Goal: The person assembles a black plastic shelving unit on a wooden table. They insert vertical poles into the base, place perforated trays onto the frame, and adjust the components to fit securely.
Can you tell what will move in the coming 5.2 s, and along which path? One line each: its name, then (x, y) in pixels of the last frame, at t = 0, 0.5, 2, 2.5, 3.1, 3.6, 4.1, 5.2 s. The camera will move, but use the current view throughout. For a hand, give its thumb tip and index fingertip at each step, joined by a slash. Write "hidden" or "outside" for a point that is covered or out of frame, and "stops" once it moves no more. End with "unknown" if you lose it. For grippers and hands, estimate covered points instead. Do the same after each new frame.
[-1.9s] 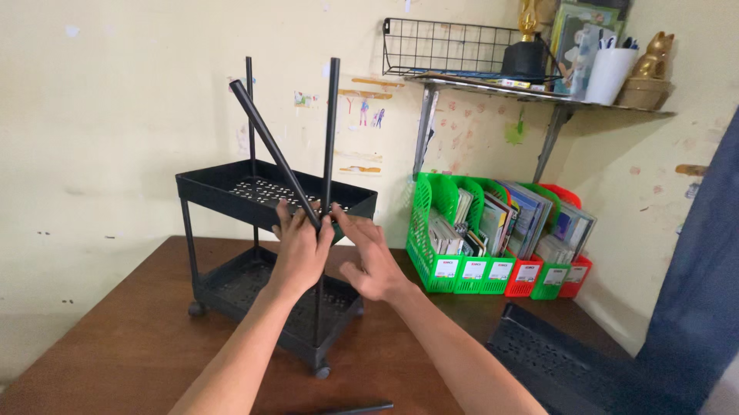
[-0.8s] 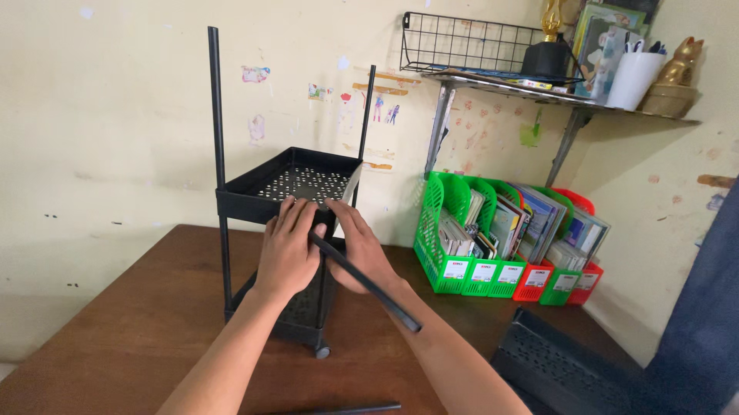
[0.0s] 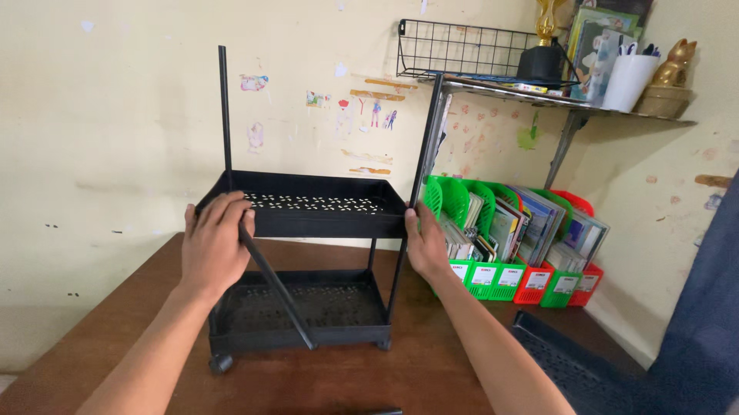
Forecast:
black plastic pole: (275, 286) (287, 299) (298, 174) (373, 118) (366, 136) (345, 127) (358, 139) (343, 149)
left hand: (249, 217)/(244, 207) (267, 233)/(249, 198) (295, 202)/(285, 214) (352, 251)/(333, 224) (343, 250)/(336, 237) (351, 249)/(333, 238) (352, 249)/(334, 240) (344, 241)/(328, 240)
right hand: (410, 210)/(416, 201) (386, 236)/(396, 211) (328, 249)/(324, 224) (358, 117)/(356, 152) (336, 139)/(358, 168) (323, 141)/(340, 169) (342, 134)/(336, 162) (327, 155)/(350, 180)

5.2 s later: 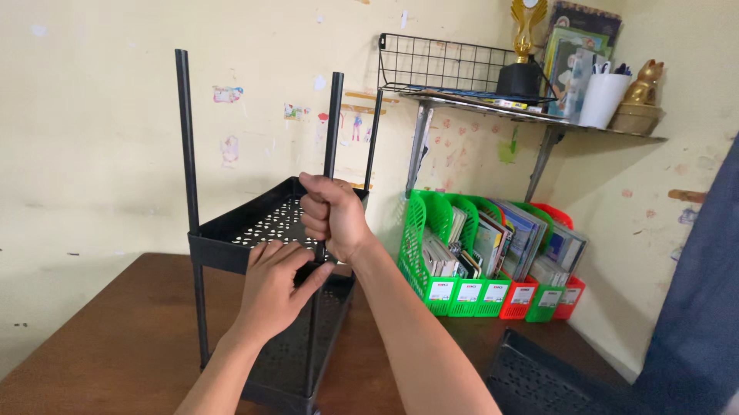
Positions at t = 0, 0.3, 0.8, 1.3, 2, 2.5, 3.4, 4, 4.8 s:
black plastic wheeled shelf cart: (281, 282) (280, 284) (274, 283) (281, 284) (275, 280) (290, 289) (279, 286) (265, 283) (249, 283)
black plastic pole: (328, 167) (326, 166) (332, 163) (330, 164) (287, 161) (162, 147) (175, 126) (229, 123) (299, 120)
left hand: (331, 268)/(313, 266) (331, 266)/(311, 265) (338, 262)/(315, 263) (336, 267)/(316, 264) (294, 268)/(286, 253) (173, 247)/(179, 220) (302, 259)/(249, 230) (212, 250)/(197, 227) (279, 272)/(246, 248)
right hand: (310, 174)/(336, 201) (353, 104)/(335, 155) (341, 101)/(329, 149) (362, 73)/(337, 110) (339, 212)/(350, 196) (387, 218)/(403, 207) (307, 286)/(335, 241) (329, 259)/(319, 240) (295, 276)/(282, 221)

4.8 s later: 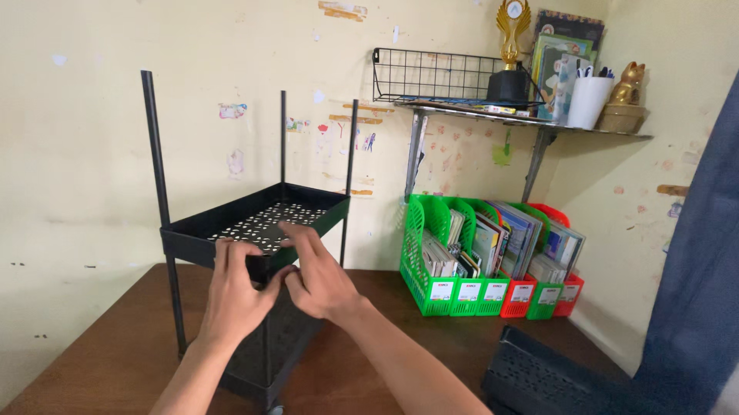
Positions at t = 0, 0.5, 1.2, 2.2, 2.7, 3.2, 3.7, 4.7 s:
black plastic wheeled shelf cart: (256, 282) (290, 280) (285, 277) (295, 276) stops
black plastic pole: (283, 138) (346, 140) (356, 149) (359, 232) stops
black plastic pole: hidden hidden hidden outside outside (308, 370) (305, 293) (324, 241)
left hand: (284, 272)/(254, 250) (211, 260)/(199, 232) (203, 295)/(181, 266) outside outside (251, 392)/(245, 378) (224, 307)/(228, 289) (316, 251)/(303, 242)
right hand: (298, 275)/(286, 225) (380, 261)/(367, 218) (372, 277)/(375, 225) outside outside (376, 365)/(371, 353) (402, 276)/(387, 287) (398, 215)/(392, 214)

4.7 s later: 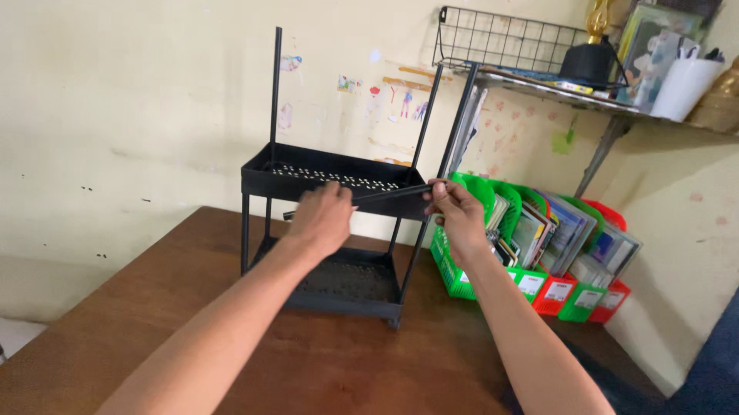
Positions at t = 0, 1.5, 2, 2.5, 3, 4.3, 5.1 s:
black plastic wheeled shelf cart: (333, 231) (332, 245) (316, 235) (337, 248) (339, 250) (334, 251) (318, 247)
black plastic pole: (427, 115) (422, 136) (347, 113) (290, 103) (250, 91) (260, 87) (292, 87)
black plastic pole: (364, 201) (256, 185) (349, 198) (296, 179) (263, 145) (357, 191) (219, 147)
left hand: (355, 209)/(343, 199) (277, 199)/(278, 186) (328, 211)/(321, 181) (301, 189)/(282, 200) (258, 172)/(255, 177) (341, 228)/(342, 222) (238, 177)/(239, 162)
right hand: (442, 185)/(435, 184) (390, 222)/(402, 196) (336, 248)/(342, 203) (349, 241)/(332, 202) (432, 243)/(433, 209) (366, 259)/(357, 227) (381, 228)/(380, 192)

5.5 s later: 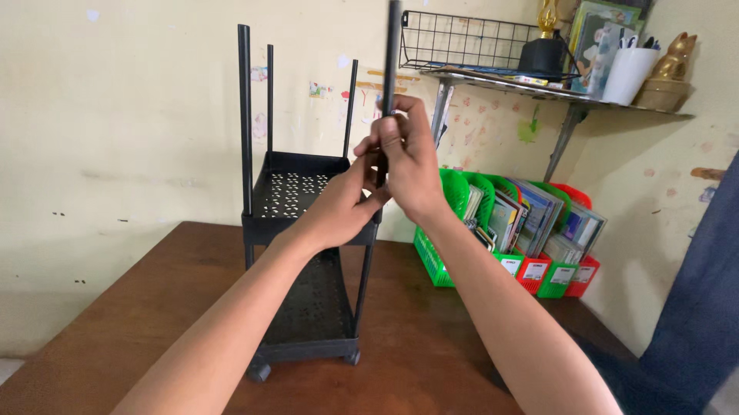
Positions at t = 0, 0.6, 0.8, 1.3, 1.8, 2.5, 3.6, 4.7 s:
black plastic wheeled shelf cart: (308, 248) (311, 253) (313, 260) (314, 261) (312, 258) (307, 263) (305, 255) (321, 268)
black plastic pole: (388, 95) (400, 130) (402, 138) (395, 139) (393, 140) (391, 146) (387, 152) (388, 153)
left hand: (391, 189)/(387, 161) (377, 222)/(378, 217) (375, 234)/(372, 227) (378, 238)/(371, 235) (374, 247)/(371, 234) (372, 250)/(372, 237) (368, 251)/(363, 245) (356, 357)/(351, 319)
right hand: (386, 121)/(383, 108) (413, 129)/(393, 123) (413, 133)/(387, 165) (411, 130)/(391, 171) (399, 141)/(379, 177) (393, 146)/(381, 187) (404, 55)/(405, 92) (371, 322)/(379, 293)

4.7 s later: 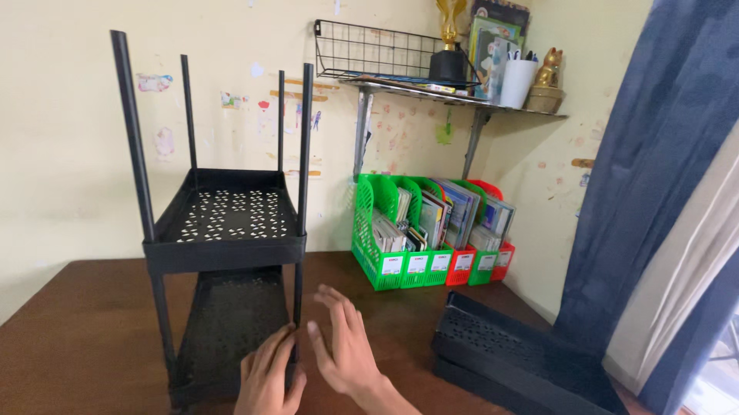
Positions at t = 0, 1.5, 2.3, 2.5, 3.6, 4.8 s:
black plastic wheeled shelf cart: (231, 277) (231, 277) (231, 277) (231, 277) (239, 271) (259, 283)
black plastic pole: (188, 112) (188, 112) (188, 112) (188, 112) (184, 104) (357, 126)
black plastic pole: (305, 150) (305, 150) (305, 150) (305, 150) (323, 134) (86, 112)
left hand: (302, 365)/(294, 327) outside/(283, 412) (264, 335)/(263, 322) (195, 245)/(165, 220) (125, 112)/(150, 168) (91, 116)/(111, 159)
right hand: (314, 327)/(320, 296) outside/(324, 405) (361, 341)/(358, 328) (348, 250)/(350, 238) (317, 107)/(329, 152) (391, 143)/(384, 154)

